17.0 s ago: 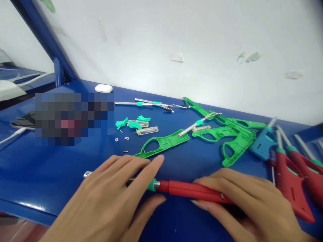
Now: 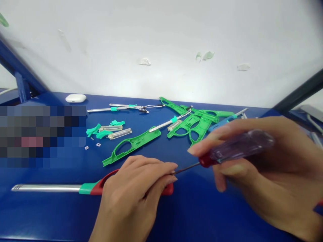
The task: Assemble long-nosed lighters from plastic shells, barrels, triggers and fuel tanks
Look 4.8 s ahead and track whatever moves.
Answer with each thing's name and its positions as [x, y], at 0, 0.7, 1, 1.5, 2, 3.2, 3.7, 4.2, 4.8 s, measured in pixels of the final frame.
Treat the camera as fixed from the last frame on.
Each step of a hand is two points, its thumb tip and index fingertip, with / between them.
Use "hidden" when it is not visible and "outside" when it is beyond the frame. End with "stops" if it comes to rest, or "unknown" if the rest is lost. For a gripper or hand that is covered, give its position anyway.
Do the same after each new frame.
red long-nosed lighter with teal collar: [100, 188] [99, 188] [97, 191] [101, 190] [99, 191] [99, 192] [98, 194] stops
screwdriver with translucent purple and red handle: [220, 155] [200, 157] [198, 155] [201, 162] hidden [204, 173] [196, 165] [195, 163] [198, 171]
right hand: [196, 165]/[225, 137] [166, 185]/[182, 134] unknown

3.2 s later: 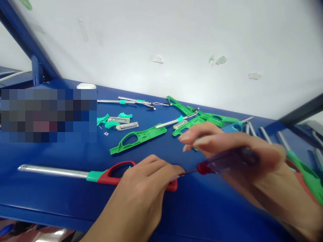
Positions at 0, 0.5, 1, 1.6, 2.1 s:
screwdriver with translucent purple and red handle: [218, 164] [209, 157] [208, 156] [212, 162] [223, 171]
right hand: [217, 145]/[201, 146] [227, 166]/[192, 152] [255, 151]/[188, 130] [225, 155]/[218, 156] [254, 162]/[212, 155]

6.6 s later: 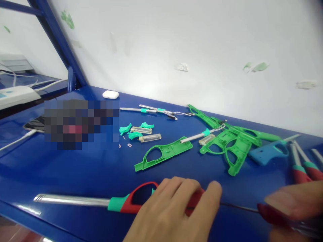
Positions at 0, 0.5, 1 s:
left hand: [197, 201]/[215, 184] [202, 204]/[213, 187] [199, 203]/[207, 189]

